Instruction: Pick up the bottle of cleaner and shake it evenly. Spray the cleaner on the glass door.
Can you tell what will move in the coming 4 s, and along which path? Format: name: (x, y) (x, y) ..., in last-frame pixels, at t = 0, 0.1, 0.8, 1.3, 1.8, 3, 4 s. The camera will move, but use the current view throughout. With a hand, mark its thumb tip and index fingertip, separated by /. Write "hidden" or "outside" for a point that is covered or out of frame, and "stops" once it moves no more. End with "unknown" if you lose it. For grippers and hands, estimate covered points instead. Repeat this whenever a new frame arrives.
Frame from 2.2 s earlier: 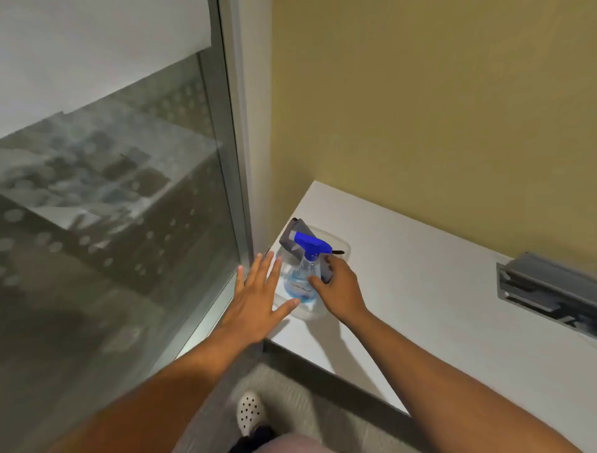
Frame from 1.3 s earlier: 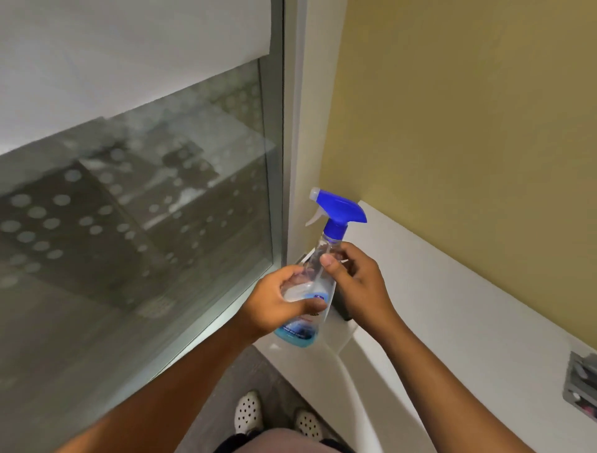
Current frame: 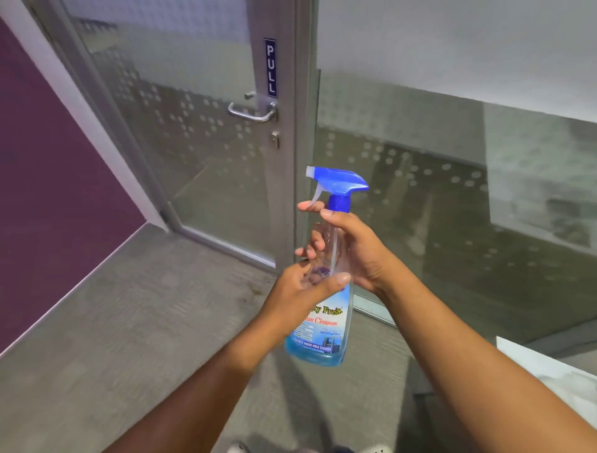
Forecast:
clear spray bottle with blue trigger head: (327, 273) (286, 274) (116, 194) (119, 62) outside outside outside
left hand: (345, 277)/(337, 273) (301, 277)/(298, 274) (130, 193)/(145, 199) (134, 70)/(141, 72) outside/(116, 6) outside outside
right hand: (318, 214)/(296, 210) (272, 214)/(252, 211) (93, 139)/(69, 138) (92, 2)/outside outside outside outside

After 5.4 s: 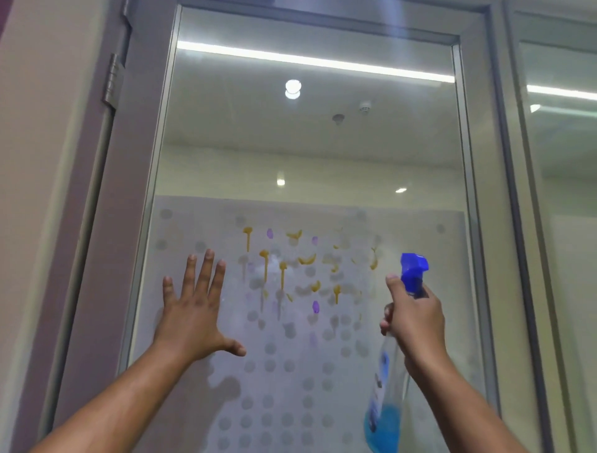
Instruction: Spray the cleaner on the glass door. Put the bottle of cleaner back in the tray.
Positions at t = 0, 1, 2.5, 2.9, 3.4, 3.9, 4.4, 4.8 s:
clear spray bottle with blue trigger head: (396, 360) (391, 376) outside outside outside outside outside outside
left hand: (253, 350)/(214, 259) (238, 370)/(199, 279) (239, 372)/(200, 277) (236, 371)/(200, 279) outside outside unknown
right hand: (390, 275)/(389, 289) (374, 294)/(378, 312) (316, 362)/(325, 380) (347, 380)/(354, 397) (529, 449)/(483, 442) outside outside outside

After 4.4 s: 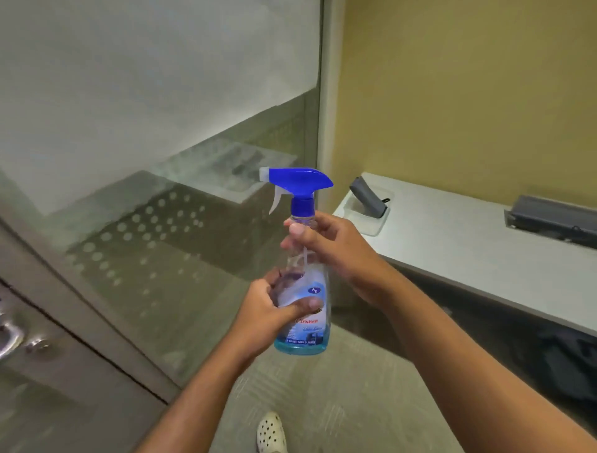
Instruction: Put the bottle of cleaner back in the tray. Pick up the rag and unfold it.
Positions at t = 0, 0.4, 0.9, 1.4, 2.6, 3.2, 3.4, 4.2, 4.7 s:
clear spray bottle with blue trigger head: (303, 268) (323, 221) (361, 200) (407, 188) (401, 204) stops
gray rag with black trim: (368, 198) (368, 198) (368, 198) (368, 198) (368, 198) (368, 196) (370, 192) (359, 180) (335, 200)
left hand: (321, 302)/(302, 274) (333, 241)/(323, 231) (362, 218)/(357, 207) (405, 207)/(401, 194) (399, 217)/(399, 208) (362, 186)/(349, 186) (363, 180)/(359, 185) (349, 158)/(342, 164) (335, 185)/(319, 187)
right hand: (291, 227)/(285, 226) (318, 194)/(320, 193) (359, 178)/(363, 175) (399, 181)/(410, 175) (399, 199)/(407, 197) (385, 207)/(392, 214) (374, 191)/(375, 198) (362, 154)/(359, 165) (333, 181)/(334, 195)

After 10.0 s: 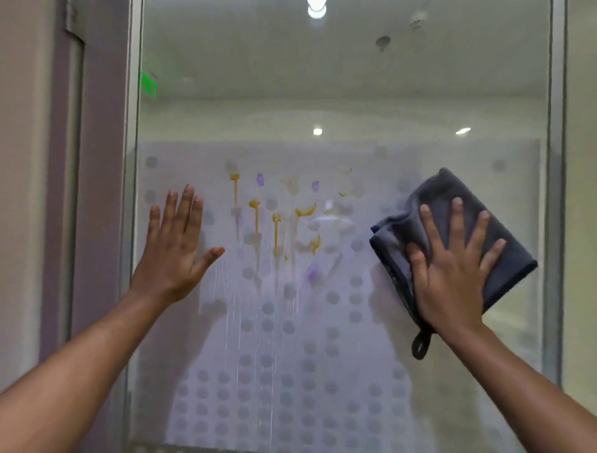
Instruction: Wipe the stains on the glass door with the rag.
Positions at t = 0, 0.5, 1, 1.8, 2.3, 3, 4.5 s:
gray rag with black trim: (451, 250) (252, 341) (293, 292) (252, 355) (394, 258) (406, 191) (284, 185)
left hand: (219, 244)/(196, 198) (200, 229)/(187, 185) (189, 234)/(174, 188) (188, 234)/(175, 189) (188, 233)/(175, 189) (188, 233)/(176, 189) (166, 227)/(159, 184)
right hand: (414, 245)/(428, 207) (230, 358)/(218, 314) (269, 274)/(301, 246) (228, 360)/(236, 317) (368, 234)/(398, 210) (374, 182)/(390, 149) (261, 193)/(257, 156)

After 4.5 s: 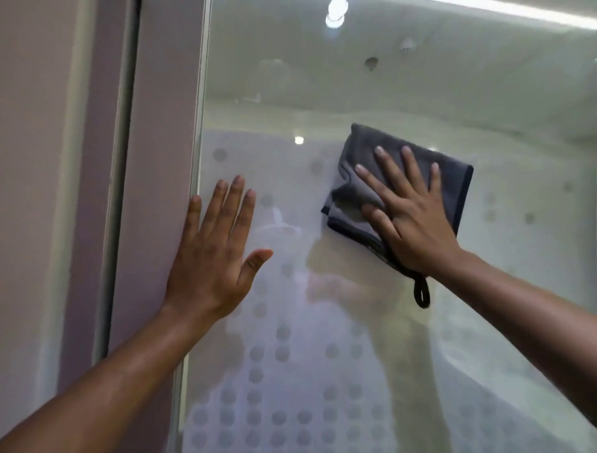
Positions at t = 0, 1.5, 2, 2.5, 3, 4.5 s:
gray rag with black trim: (398, 198) (273, 258) (260, 246) (234, 447) (314, 345) outside
left hand: (268, 242)/(248, 191) (191, 273)/(181, 215) (160, 273)/(176, 214) (198, 279)/(178, 222) (264, 271)/(231, 213) (310, 289)/(280, 231)
right hand: (369, 206)/(363, 166) (247, 274)/(228, 237) (221, 261)/(219, 218) outside/(196, 446) (276, 356)/(294, 311) outside/(328, 440)

